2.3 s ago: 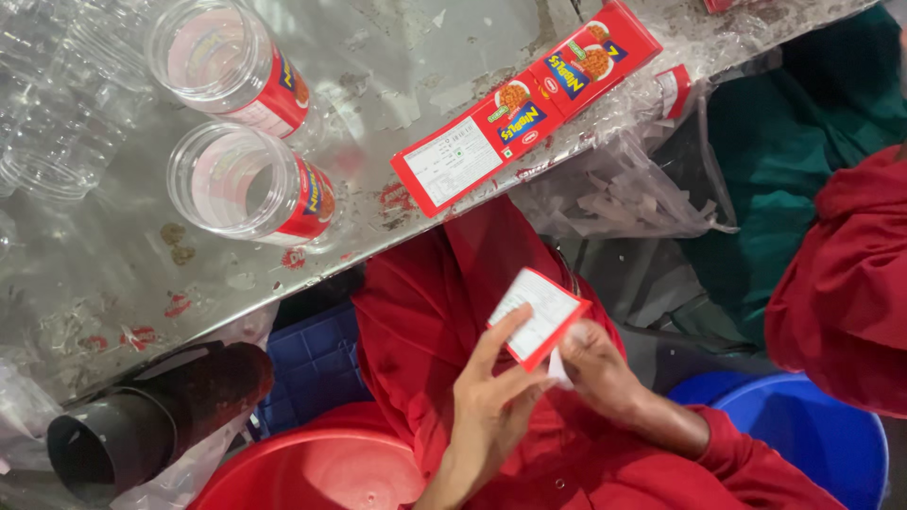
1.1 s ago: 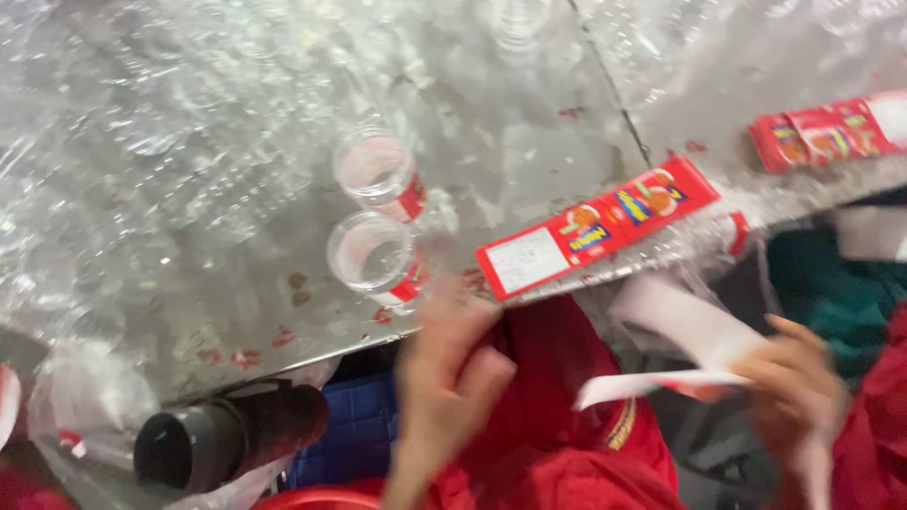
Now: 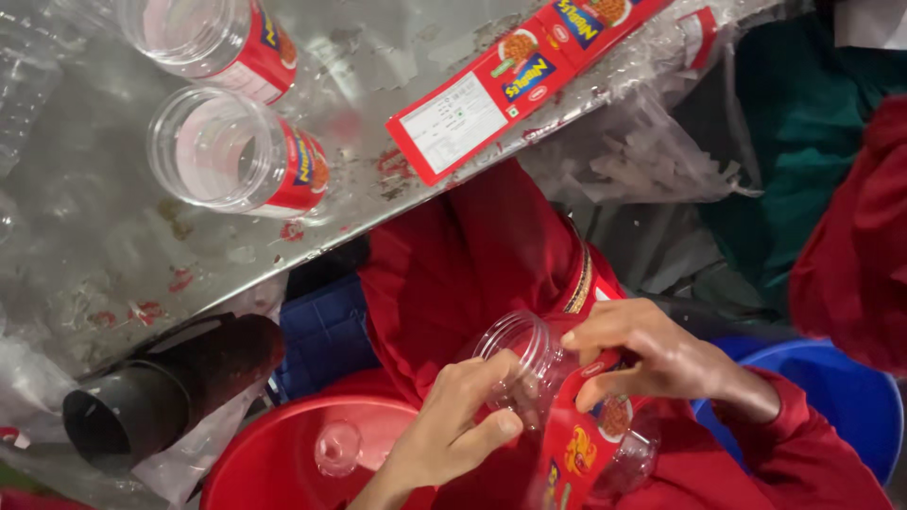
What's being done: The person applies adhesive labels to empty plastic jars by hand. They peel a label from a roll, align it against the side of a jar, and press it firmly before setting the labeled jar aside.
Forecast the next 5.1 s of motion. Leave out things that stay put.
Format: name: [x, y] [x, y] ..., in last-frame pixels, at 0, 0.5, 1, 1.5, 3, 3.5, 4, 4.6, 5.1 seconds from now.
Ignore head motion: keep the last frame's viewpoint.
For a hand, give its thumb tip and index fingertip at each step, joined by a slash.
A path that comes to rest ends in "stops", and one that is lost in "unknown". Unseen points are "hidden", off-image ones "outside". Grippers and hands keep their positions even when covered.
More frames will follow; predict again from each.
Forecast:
clear plastic jar: [560, 404] [569, 415] [535, 294] [489, 296] [164, 216] stops
red Nibbles label: [584, 432] [590, 420] [501, 306] [485, 291] [223, 220] stops
red Nibbles label: hidden hidden hidden hidden [515, 90] [535, 116] [438, 180] [499, 298] [555, 276]
stack of red labels: [524, 74] [524, 74] [524, 74] [524, 74] [543, 61] [565, 102] [510, 65] [494, 88] [494, 88]
left hand: [523, 415]/[526, 399] [528, 437]/[526, 408] [502, 365]/[463, 305] [478, 347]/[447, 292] [457, 171]/[435, 129] [452, 190]/[407, 115] [432, 151]/[401, 113] [515, 330]/[510, 327] [547, 357]/[541, 338]
right hand: [585, 412]/[570, 346] [591, 346]/[575, 282] [576, 285]/[603, 248] [531, 334]/[546, 320] [500, 109]/[492, 122] [457, 139]/[460, 146] [402, 297]/[399, 294] [559, 328]/[561, 301] [541, 343]/[541, 318]

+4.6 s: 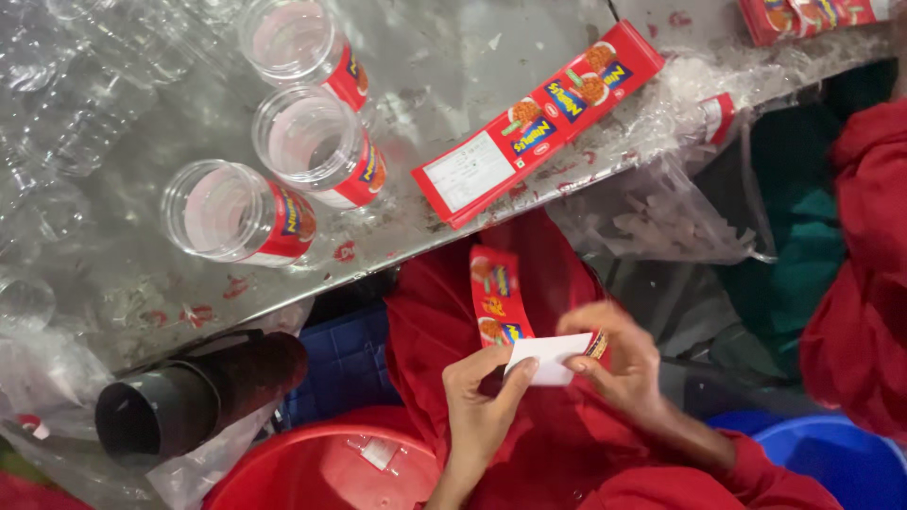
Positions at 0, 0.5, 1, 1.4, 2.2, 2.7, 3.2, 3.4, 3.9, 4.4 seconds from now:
red Nibbles label: [517, 333] [570, 313] [554, 309] [520, 376] [538, 313] [523, 328] [541, 348] [586, 403] [695, 344] [707, 327]
white backing strip: hidden hidden hidden hidden [598, 391] [744, 228] hidden hidden hidden hidden
left hand: [531, 366]/[527, 362] [561, 394]/[556, 373] [554, 384]/[559, 372] [437, 463]/[433, 451] [548, 390]/[551, 376] [526, 376]/[525, 366] [542, 379]/[540, 360] [578, 418]/[576, 393] [150, 145]/[126, 126] [136, 139]/[119, 137]
right hand: [575, 367]/[578, 340] [556, 379]/[557, 353] [619, 306]/[601, 336] [554, 317]/[550, 300] [559, 389]/[557, 359] [800, 216]/[726, 244] [670, 228]/[684, 199] [596, 369]/[587, 334] [653, 291]/[667, 270] [666, 301]/[685, 258]

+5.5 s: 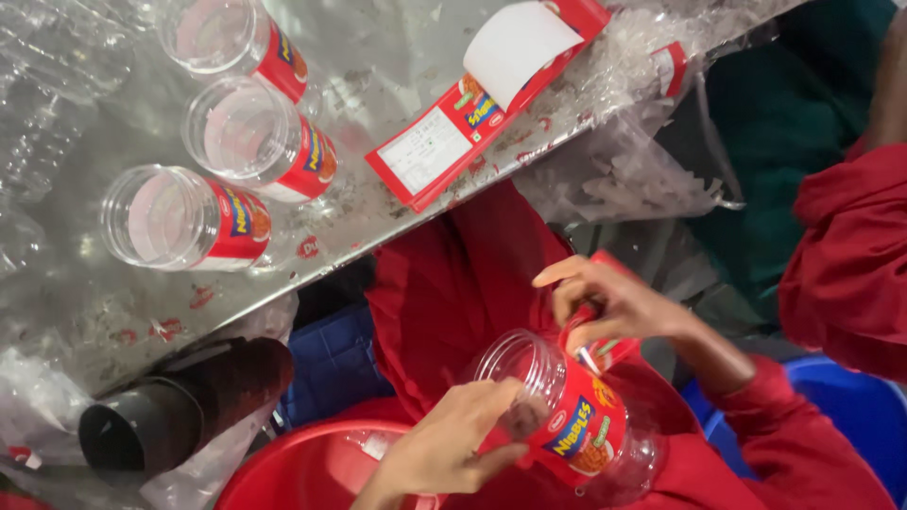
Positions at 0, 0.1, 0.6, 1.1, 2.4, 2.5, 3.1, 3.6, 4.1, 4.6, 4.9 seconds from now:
clear plastic jar: [567, 418] [568, 420] [485, 278] [484, 296] [200, 181] stops
red Nibbles label: [584, 418] [582, 426] [475, 283] [475, 295] [247, 192] stops
red Nibbles label: hidden hidden hidden [475, 208] [519, 251] [519, 262] [472, 353] [407, 287] [495, 264] [450, 343] [441, 291]
white backing strip: hidden hidden hidden hidden hidden hidden hidden hidden hidden [532, 279] [522, 326]
left hand: [523, 456]/[531, 419] [511, 456]/[535, 413] [484, 336]/[440, 296] [474, 350]/[446, 293] [468, 311]/[430, 283] [537, 340]/[486, 299] [474, 309]/[467, 291] [384, 280]/[385, 269] [509, 356]/[507, 351] [395, 404]/[389, 388] [483, 347]/[411, 290]
right hand: [572, 348]/[542, 283] [565, 354]/[516, 295] [524, 319]/[589, 298] [519, 326]/[517, 322] [516, 276]/[534, 273] [502, 294]/[518, 292] [487, 278]/[479, 256] [499, 272]/[494, 252] [505, 325]/[503, 329] [515, 283]/[508, 271] [532, 327]/[543, 292]

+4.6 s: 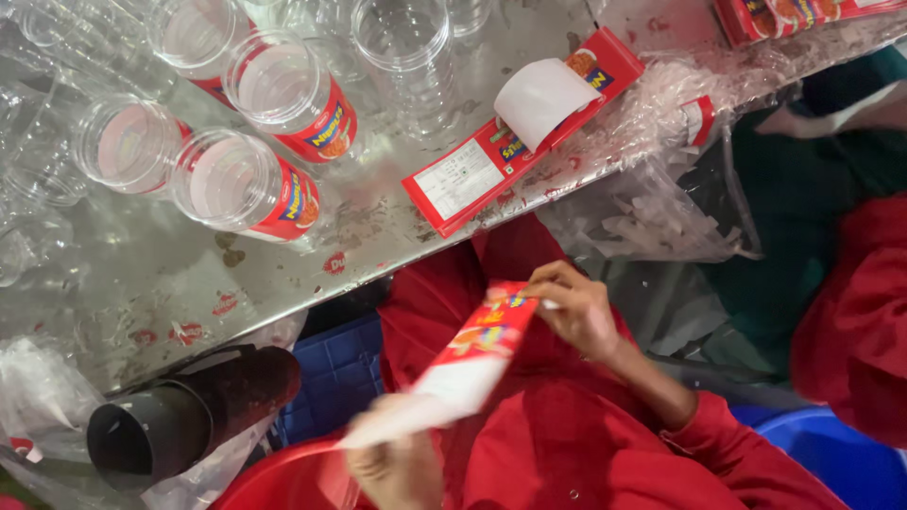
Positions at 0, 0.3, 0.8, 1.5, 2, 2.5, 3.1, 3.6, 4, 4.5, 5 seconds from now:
clear plastic jar: [408, 64] [408, 64] [408, 64] [408, 64] [408, 64] [408, 64] [578, 421] [576, 416] [584, 433] [621, 395] [525, 300]
red Nibbles label: [468, 361] [464, 309] [490, 300] [544, 314] [528, 308] [643, 253] [761, 417] [614, 454] [610, 444] [550, 365] [523, 295]
white backing strip: [548, 303] [537, 350] [563, 375] [601, 317] hidden hidden hidden hidden hidden hidden hidden
left hand: [413, 419]/[408, 402] [502, 368]/[437, 306] [517, 358]/[520, 335] [550, 377]/[550, 364] [515, 339]/[518, 333] [476, 201]/[434, 128] [526, 397]/[527, 398] [563, 459]/[542, 427] [559, 473]/[544, 433] [548, 439]/[547, 351] [510, 363]/[485, 307]
right hand: [531, 306]/[526, 294] [547, 352]/[561, 318] [531, 351]/[533, 333] [602, 327]/[588, 331] [736, 170]/[706, 171] [690, 250]/[682, 240] [622, 371]/[625, 339] [602, 472]/[599, 417] [634, 404]/[629, 343] [558, 382]/[550, 329] [559, 349]/[569, 333]

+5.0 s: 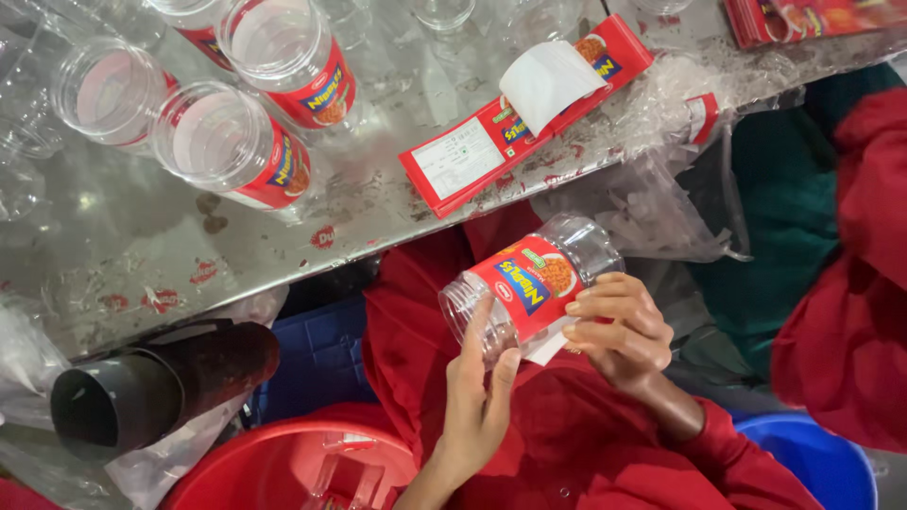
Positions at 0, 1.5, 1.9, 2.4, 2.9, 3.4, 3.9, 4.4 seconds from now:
red Nibbles label: hidden hidden hidden [542, 110] [489, 183] [387, 342] [497, 301] [555, 303]
stack of red labels: [522, 120] [522, 120] [522, 120] [522, 120] [541, 111] [526, 104] stops
right hand: [560, 340]/[572, 325] outside [342, 313]/[320, 279] [578, 121]/[611, 89] [483, 249]/[459, 237] [450, 369]/[456, 341] [542, 347]/[562, 303] [562, 364]/[553, 331]

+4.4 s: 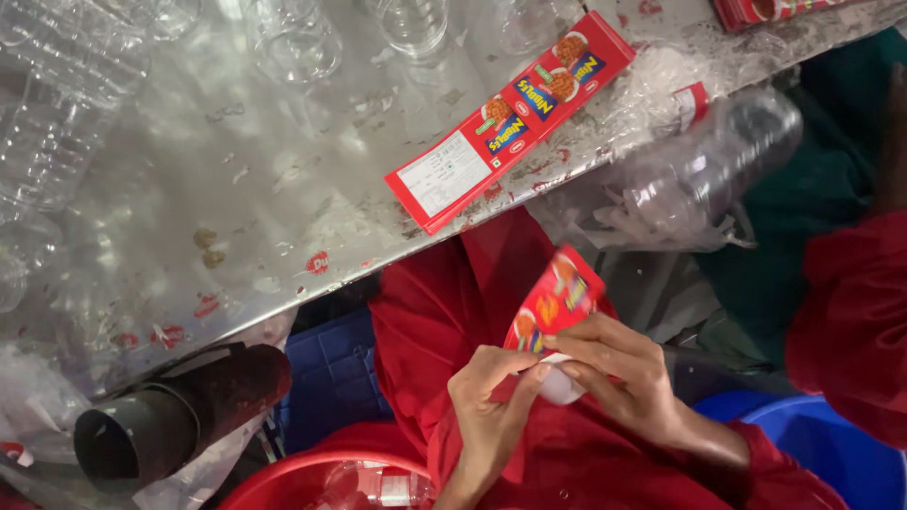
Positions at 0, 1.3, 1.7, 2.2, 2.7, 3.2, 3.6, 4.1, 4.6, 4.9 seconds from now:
red Nibbles label: [553, 312] [505, 300] [527, 370] [506, 298] [526, 316] [542, 319] [511, 321] [510, 316] [524, 319] [517, 315]
white backing strip: hidden hidden hidden [605, 353] [577, 336] [587, 341] [706, 180] hidden hidden hidden
clear plastic bag of paper scraps: [638, 213] [638, 213] [638, 213] [638, 213] [638, 213] [638, 213] [638, 213] [622, 219] [646, 204] [666, 193]
left hand: [545, 365]/[537, 358] [549, 372]/[550, 367] [483, 420]/[476, 414] [536, 371]/[528, 360] [547, 378]/[547, 376] [562, 374]/[558, 375] [531, 371]/[529, 366] [520, 362]/[516, 354] [534, 365]/[528, 356] [530, 364]/[521, 354]
right hand: [563, 371]/[552, 339] [602, 320]/[591, 335] [539, 336]/[539, 312] [554, 370]/[555, 333] [554, 345]/[542, 347] [564, 337]/[545, 346] [788, 157]/[707, 160] [645, 257]/[661, 214] [713, 189]/[708, 160] [778, 287]/[811, 244]

